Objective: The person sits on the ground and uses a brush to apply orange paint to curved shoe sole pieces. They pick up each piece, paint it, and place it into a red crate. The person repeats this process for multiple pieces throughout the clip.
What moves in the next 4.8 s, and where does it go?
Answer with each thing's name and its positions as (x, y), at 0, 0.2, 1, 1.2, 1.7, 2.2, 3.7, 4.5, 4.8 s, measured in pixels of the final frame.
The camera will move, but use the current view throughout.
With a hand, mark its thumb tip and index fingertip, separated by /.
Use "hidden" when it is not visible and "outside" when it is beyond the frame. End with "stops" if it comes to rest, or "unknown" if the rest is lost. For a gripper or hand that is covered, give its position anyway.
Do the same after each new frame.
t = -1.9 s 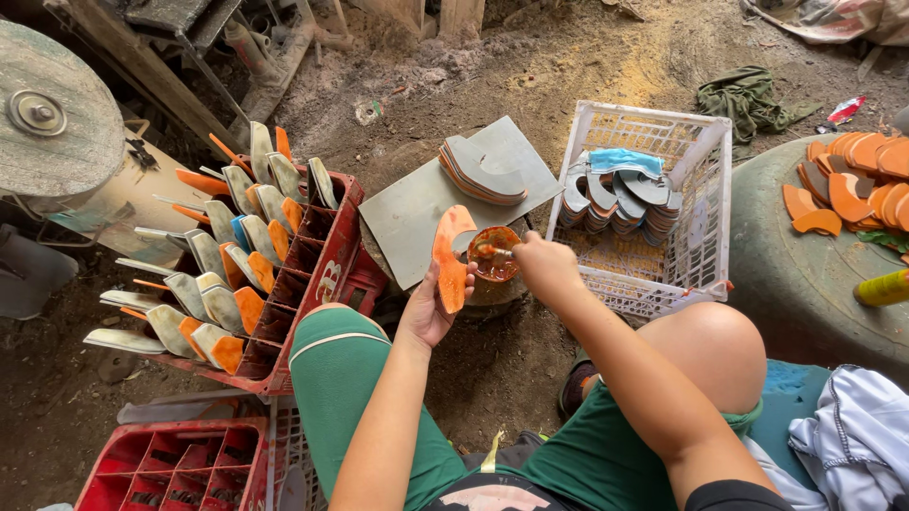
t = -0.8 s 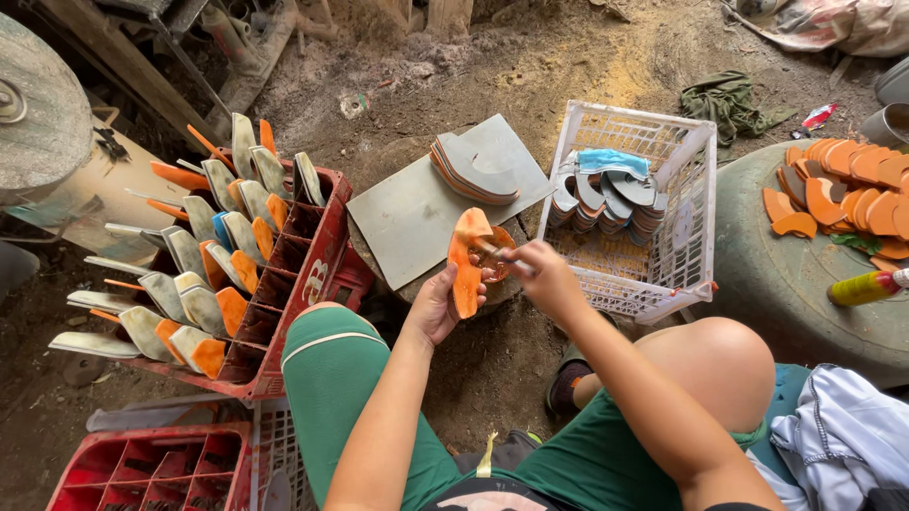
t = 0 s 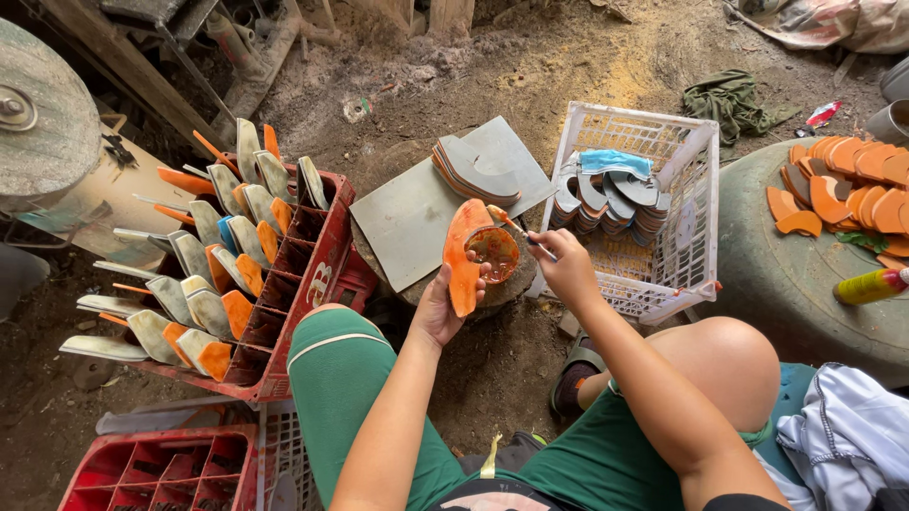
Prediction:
blue-handled brush: (520, 230) (501, 244) (502, 251) (520, 223) (523, 219) (519, 224) (502, 251) (518, 237) (500, 250)

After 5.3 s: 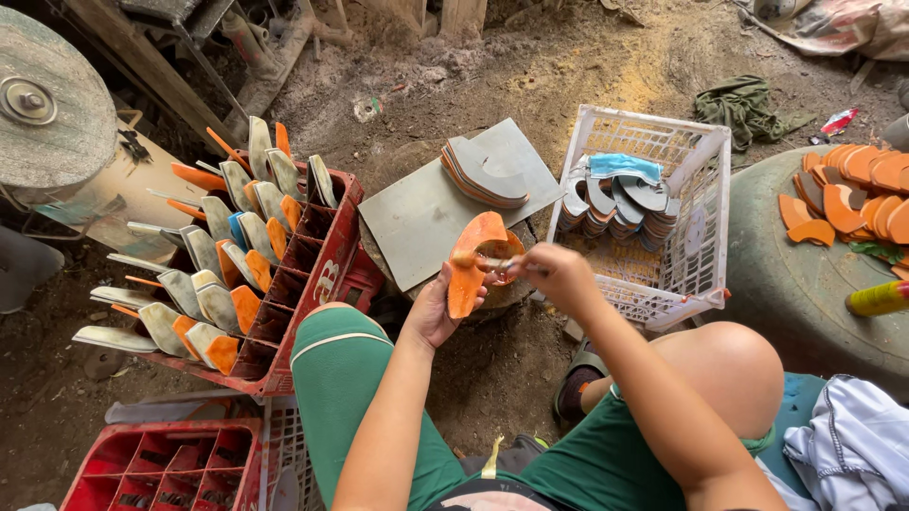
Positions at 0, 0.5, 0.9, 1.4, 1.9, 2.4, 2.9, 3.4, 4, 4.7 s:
orange curved sole piece: (466, 261) (457, 256) (453, 254) (357, 175) (336, 164) (284, 139) (295, 163) (309, 161) (303, 152) (306, 151)
blue-handled brush: (494, 263) (514, 239) (499, 252) (524, 268) (507, 255) (470, 232) stops
gray curved sole piece: (484, 170) (484, 170) (484, 170) (484, 170) (484, 170) (484, 170) hidden hidden hidden (455, 145)
left hand: (443, 262)/(474, 266) (435, 263)/(471, 261) (429, 259)/(461, 259) (350, 230)/(338, 203) (294, 184)/(310, 171) (306, 173)/(311, 158) (303, 183)/(318, 171) (316, 179)/(323, 172) (323, 225)/(326, 204) (220, 273)/(216, 253)
right hand: (521, 260)/(529, 257) (527, 252)/(534, 249) (516, 260)/(522, 255) (546, 259)/(533, 246) (520, 251)/(513, 230) (420, 153)/(421, 144) (285, 138)/(296, 132) (304, 136)/(306, 130) (312, 125)/(321, 121) (454, 156)/(468, 138)

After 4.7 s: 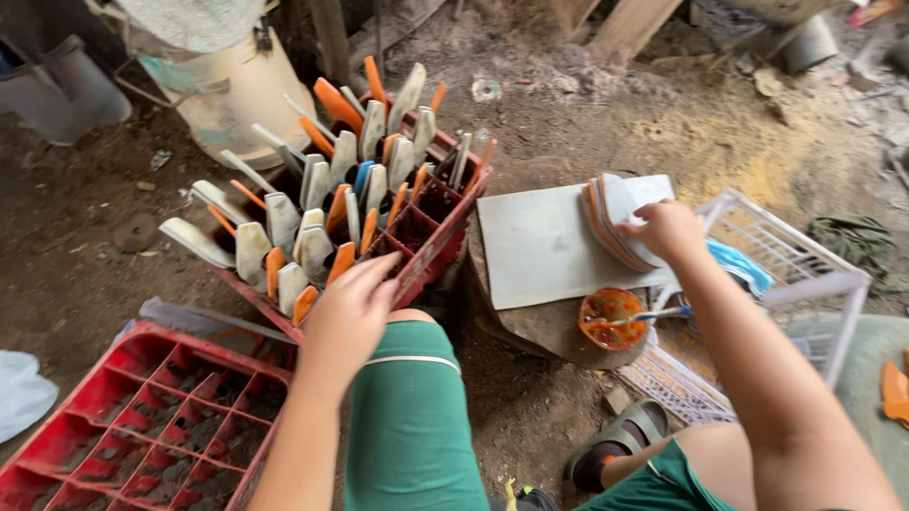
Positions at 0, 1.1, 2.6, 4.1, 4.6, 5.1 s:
gray curved sole piece: (626, 220) (550, 242) (654, 263) (666, 285) (601, 292) (595, 294)
left hand: (390, 288)/(389, 261) (555, 239)/(556, 243) (637, 295)/(664, 273) (633, 329)/(644, 291) (578, 346)/(578, 311) (572, 347)/(572, 312)
right hand: (618, 230)/(638, 217) (577, 230)/(564, 236) (700, 242)/(653, 231) (722, 239)/(687, 244) (654, 340)/(657, 319) (656, 330)/(654, 326)

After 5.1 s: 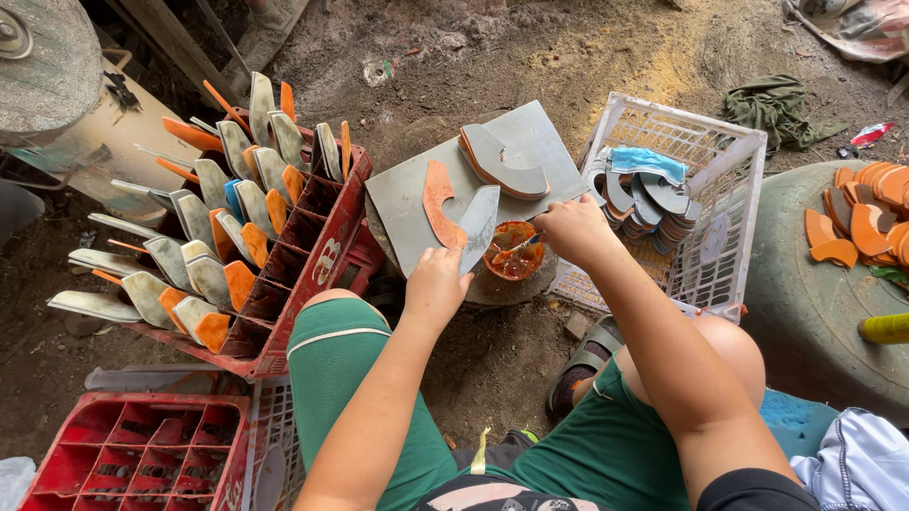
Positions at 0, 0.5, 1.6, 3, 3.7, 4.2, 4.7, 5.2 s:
blue-handled brush: (525, 243) (548, 221) (529, 217) (524, 205) (514, 231) (531, 225) (524, 243) (548, 194)
gray curved sole piece: (477, 226) (474, 220) (493, 196) (497, 203) (494, 201) (505, 217) (497, 212) (489, 204)
left hand: (470, 281)/(459, 249) (463, 273)/(452, 249) (475, 252)/(470, 225) (474, 250)/(473, 222) (467, 250)/(467, 222) (468, 256)/(476, 229) (464, 256)/(468, 231) (468, 252)/(467, 224)
right hand: (544, 239)/(543, 236) (578, 225)/(582, 216) (552, 234)/(552, 223) (541, 227)/(541, 220) (539, 244)/(532, 232) (555, 240)/(550, 229) (545, 254)/(541, 244) (557, 221)/(560, 213)

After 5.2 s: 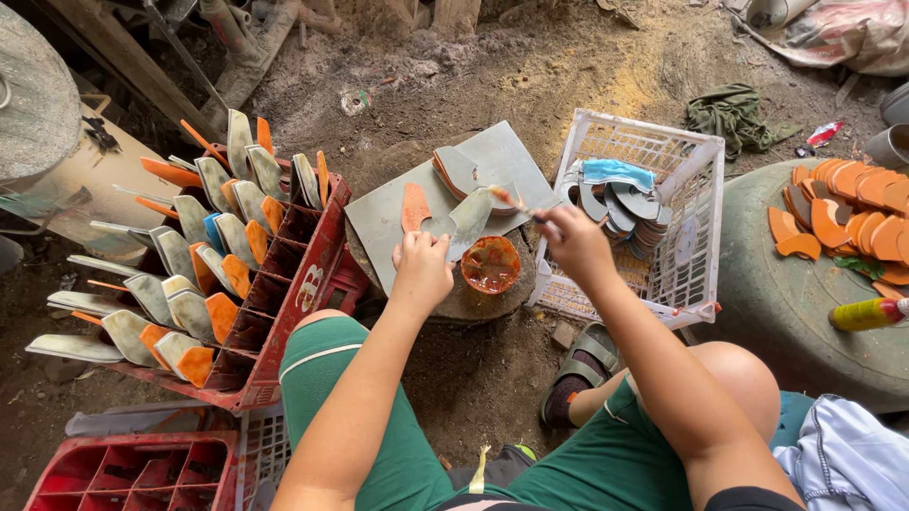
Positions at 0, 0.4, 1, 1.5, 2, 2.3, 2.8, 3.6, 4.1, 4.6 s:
blue-handled brush: (521, 207) (538, 199) (521, 203) (490, 240) (479, 252) (495, 229) (486, 243) (541, 191) (544, 190) (500, 262)
gray curved sole piece: (469, 220) (470, 215) (475, 217) (465, 210) (463, 214) (474, 217) (472, 214) (473, 201) (473, 203) (438, 229)
left hand: (451, 268)/(448, 241) (452, 264)/(449, 236) (453, 267)/(454, 240) (452, 261)/(444, 235) (452, 266)/(439, 232) (455, 269)/(451, 240) (456, 264)/(448, 240) (469, 254)/(453, 227) (480, 252)/(460, 228) (415, 245)/(442, 240)
right hand: (535, 232)/(537, 224) (550, 220)/(549, 213) (541, 224)/(539, 217) (509, 259)/(509, 252) (510, 261)/(506, 252) (519, 245)/(518, 238) (516, 255)/(511, 248) (539, 220)/(531, 226) (536, 212)/(527, 223) (525, 271)/(522, 267)

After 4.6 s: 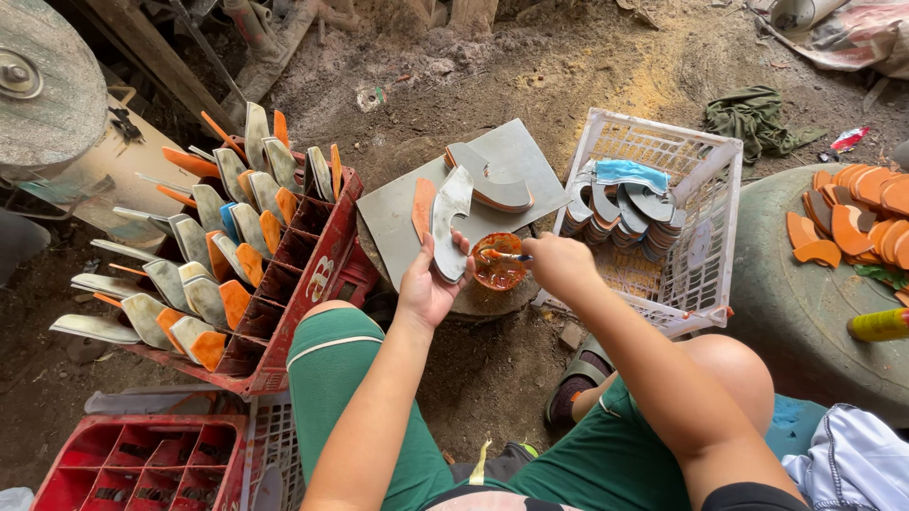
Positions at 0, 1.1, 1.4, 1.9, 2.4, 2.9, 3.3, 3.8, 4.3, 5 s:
blue-handled brush: (508, 255) (541, 206) (509, 222) (525, 202) (494, 222) (511, 213) (521, 203) (550, 182) (510, 222) (528, 192)
gray curved sole piece: (447, 220) (448, 211) (459, 217) (467, 219) (471, 221) (457, 216) (465, 218) (472, 219) (458, 215) (468, 222)
left hand: (424, 235)/(452, 232) (422, 236)/(451, 226) (435, 238)/(466, 232) (441, 236)/(470, 235) (443, 238)/(470, 237) (433, 233)/(461, 230) (440, 236)/(467, 237) (444, 236)/(471, 238) (431, 234)/(460, 230) (441, 237)/(471, 243)
right hand: (534, 265)/(531, 261) (565, 228)/(560, 234) (530, 243)/(535, 227) (534, 225)/(539, 220) (526, 232)/(528, 227) (531, 231)/(539, 227) (540, 222)/(545, 218) (560, 202)/(568, 194) (537, 232)/(539, 228) (546, 214)/(550, 209)

